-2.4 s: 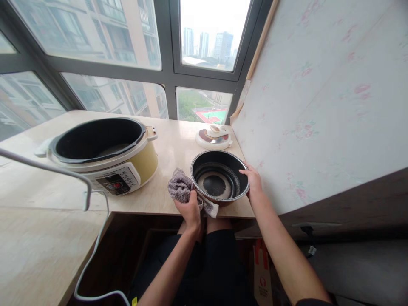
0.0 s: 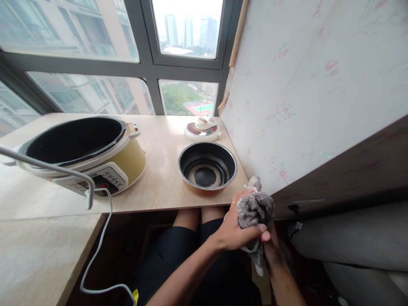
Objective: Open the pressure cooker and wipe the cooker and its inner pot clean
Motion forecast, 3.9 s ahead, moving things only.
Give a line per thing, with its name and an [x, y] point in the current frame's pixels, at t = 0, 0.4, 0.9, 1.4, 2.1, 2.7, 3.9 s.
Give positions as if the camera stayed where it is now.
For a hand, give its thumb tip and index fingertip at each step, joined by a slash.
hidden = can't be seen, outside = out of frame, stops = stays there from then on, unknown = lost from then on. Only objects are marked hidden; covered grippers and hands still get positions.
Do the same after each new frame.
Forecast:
gray-purple cleaning cloth: [256, 211] [255, 200] [238, 196] [237, 179] [236, 161] [240, 148] hidden
left hand: [263, 229]/[254, 191] [250, 233]/[240, 190] unknown
right hand: [258, 229]/[253, 203] [247, 208]/[252, 198] [237, 192]/[244, 185] [238, 175]/[238, 171] [233, 153]/[233, 159] [236, 145]/[239, 144] unknown

